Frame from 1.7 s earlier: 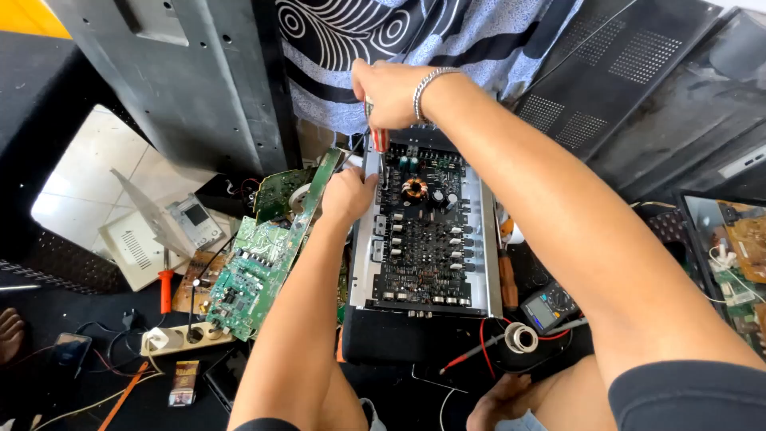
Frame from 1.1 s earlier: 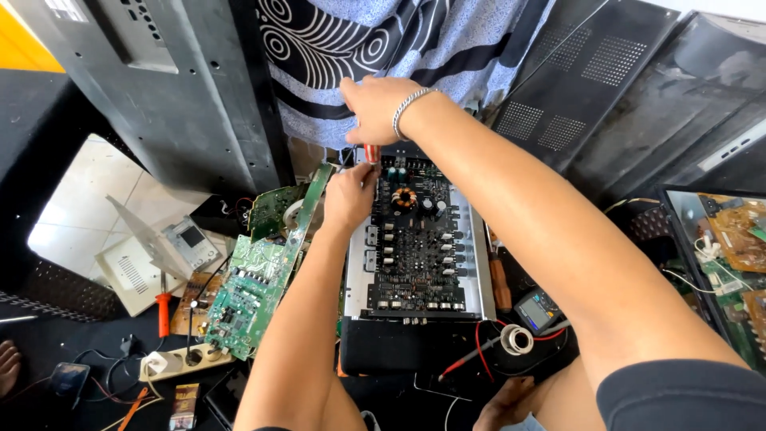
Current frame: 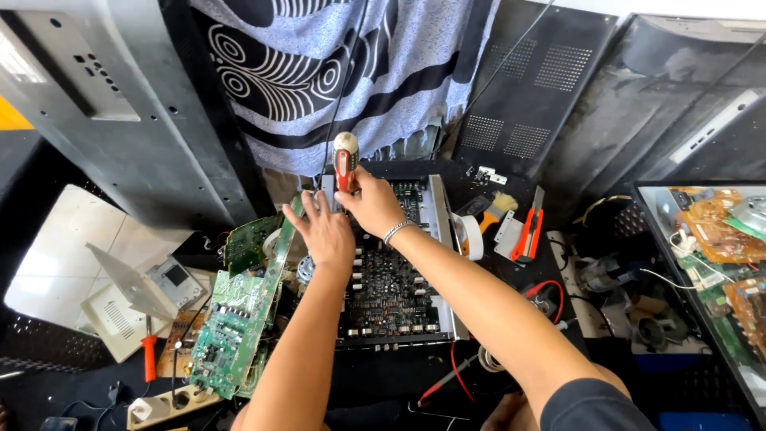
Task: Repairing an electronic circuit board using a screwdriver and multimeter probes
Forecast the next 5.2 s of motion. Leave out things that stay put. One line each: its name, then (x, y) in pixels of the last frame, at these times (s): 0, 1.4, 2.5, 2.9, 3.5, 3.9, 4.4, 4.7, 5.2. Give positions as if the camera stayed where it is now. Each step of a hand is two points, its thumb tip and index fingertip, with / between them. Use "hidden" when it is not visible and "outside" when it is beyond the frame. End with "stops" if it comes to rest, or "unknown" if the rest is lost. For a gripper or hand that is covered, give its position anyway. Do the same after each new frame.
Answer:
screwdriver with red stars-and-stripes handle: (345, 171) (632, 181) (360, 157) (347, 162) (344, 164) (340, 168) (327, 171) (325, 165) (330, 172)
left hand: (341, 220)/(335, 213) (470, 166)/(471, 171) (365, 192)/(359, 190) (354, 190)/(347, 194) (354, 191)/(346, 196) (353, 195)/(343, 194) (337, 212)/(323, 207) (341, 215)/(325, 208) (339, 188)/(337, 185)
right hand: (337, 194)/(347, 186) (591, 173)/(607, 163) (346, 159)/(350, 127) (333, 161)/(332, 133) (328, 164)/(327, 136) (320, 162)/(325, 140) (317, 157)/(315, 142) (315, 155)/(316, 134) (283, 150)/(299, 131)

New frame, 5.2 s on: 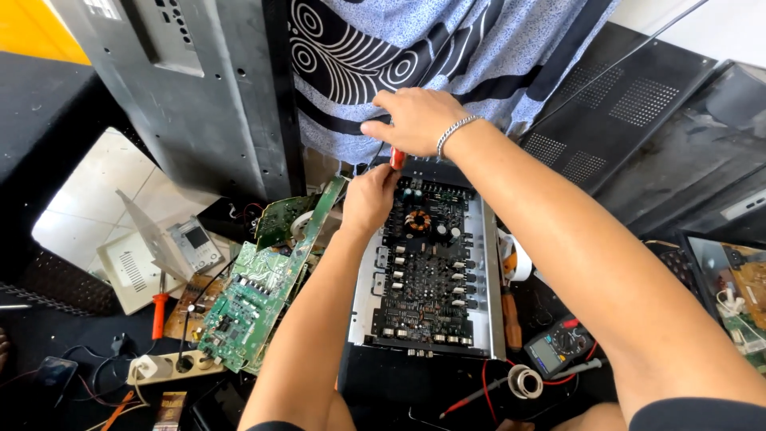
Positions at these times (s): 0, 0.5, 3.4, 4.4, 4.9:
screwdriver with red stars-and-stripes handle: (397, 157) (396, 159) (388, 150) (403, 151) (412, 151)
left hand: (397, 176)/(395, 172) (399, 184)/(391, 186) (397, 187)/(387, 187) (413, 171)/(402, 177) (416, 173)/(407, 172)
right hand: (367, 125)/(380, 109) (386, 133)/(383, 98) (704, 168)/(708, 142) (418, 105)/(425, 100) (421, 149)/(414, 129)

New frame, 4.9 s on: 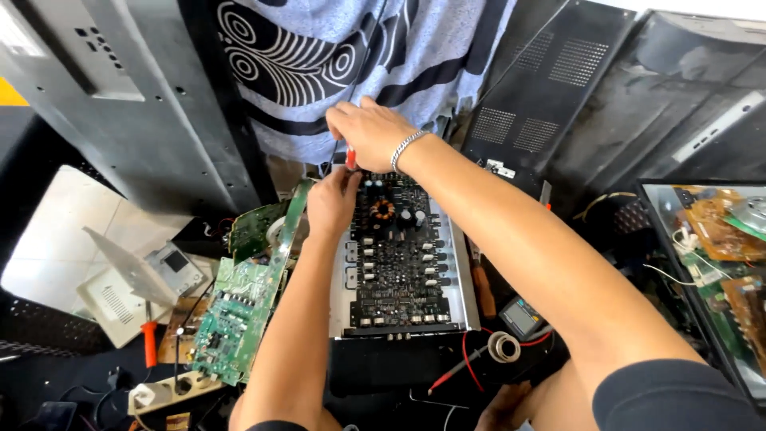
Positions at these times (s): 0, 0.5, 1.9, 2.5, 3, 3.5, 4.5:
screwdriver with red stars-and-stripes handle: (351, 157) (376, 187) (412, 206) (455, 207) (497, 208) (634, 196) (465, 203)
left hand: (362, 176)/(354, 176) (354, 198)/(357, 191) (381, 193)/(376, 194) unknown
right hand: (355, 155)/(343, 137) (381, 195)/(381, 185) (414, 220)/(412, 202) unknown

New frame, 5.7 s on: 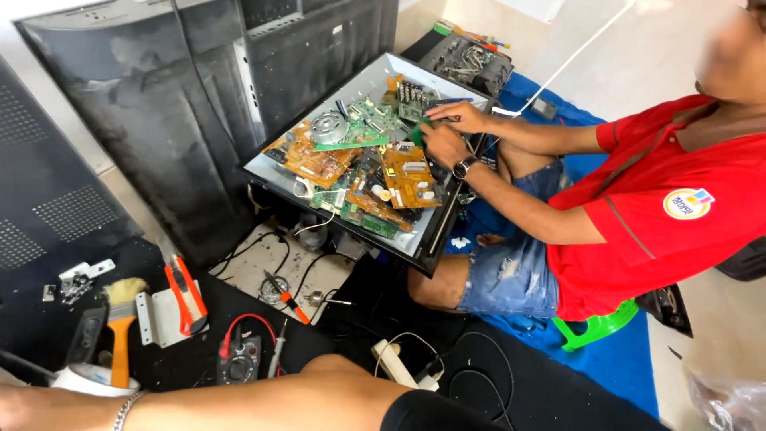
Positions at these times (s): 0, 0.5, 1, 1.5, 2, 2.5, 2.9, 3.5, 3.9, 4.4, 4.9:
left hand: outside/(32, 362) outside outside outside outside outside outside outside outside outside outside

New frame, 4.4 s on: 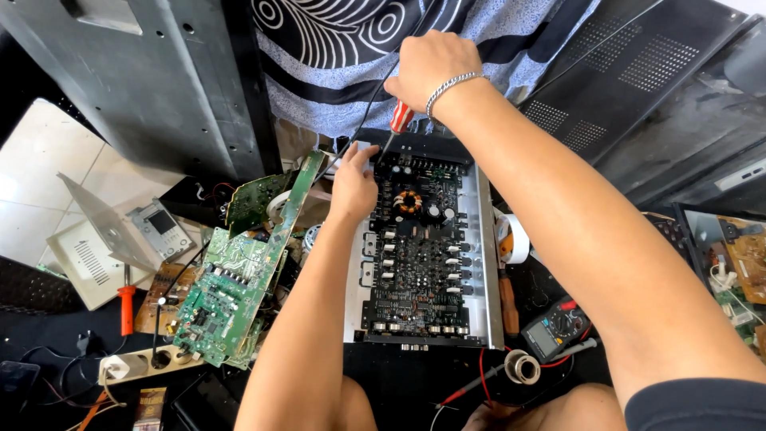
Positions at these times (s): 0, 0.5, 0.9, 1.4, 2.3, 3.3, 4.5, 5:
screwdriver with red stars-and-stripes handle: (401, 116) (400, 116) (377, 117) (384, 112) (387, 123) (459, 195) (560, 210) (476, 203)
left hand: (364, 174)/(376, 148) (363, 175)/(378, 150) (363, 178)/(374, 145) (378, 148)/(380, 121) (391, 158)/(378, 150) (375, 159)/(376, 158) (528, 147)/(520, 161) (436, 167)/(443, 175)
right hand: (390, 79)/(419, 80) (373, 74)/(412, 77) (338, 80)/(366, 55) (378, 89)/(373, 56) (370, 93)/(376, 68) (462, 211)/(445, 178) (553, 214)/(561, 182) (492, 213)/(494, 182)

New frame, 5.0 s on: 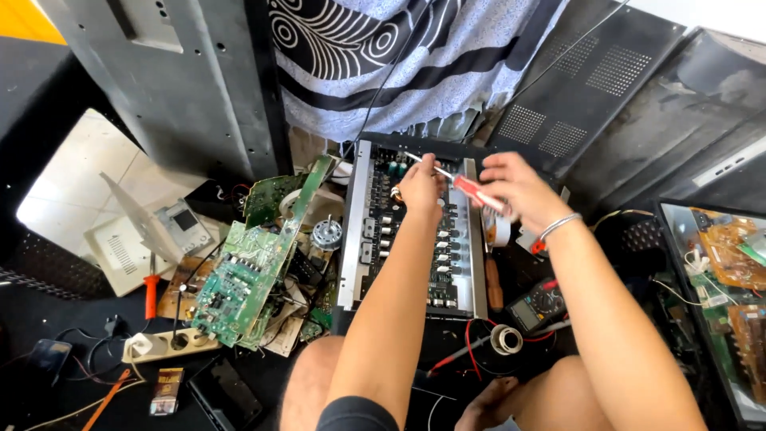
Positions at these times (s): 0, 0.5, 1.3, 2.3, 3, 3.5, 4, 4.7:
screwdriver with red stars-and-stripes handle: (468, 188) (422, 121) (403, 122) (391, 126) (394, 125) (394, 126) (390, 115) (386, 116)
left hand: (434, 159)/(440, 167) (399, 138)/(409, 134) (390, 138)/(403, 143) (385, 149)/(382, 147) (386, 149)/(385, 147) (386, 149)/(384, 147) (373, 154)/(369, 160) (371, 157)/(367, 162)
right hand: (480, 192)/(482, 166) (427, 120)/(425, 100) (394, 109)/(407, 98) (386, 114)/(392, 103) (389, 114)/(395, 102) (387, 110)/(394, 102) (373, 93)/(392, 94) (377, 90)/(393, 85)

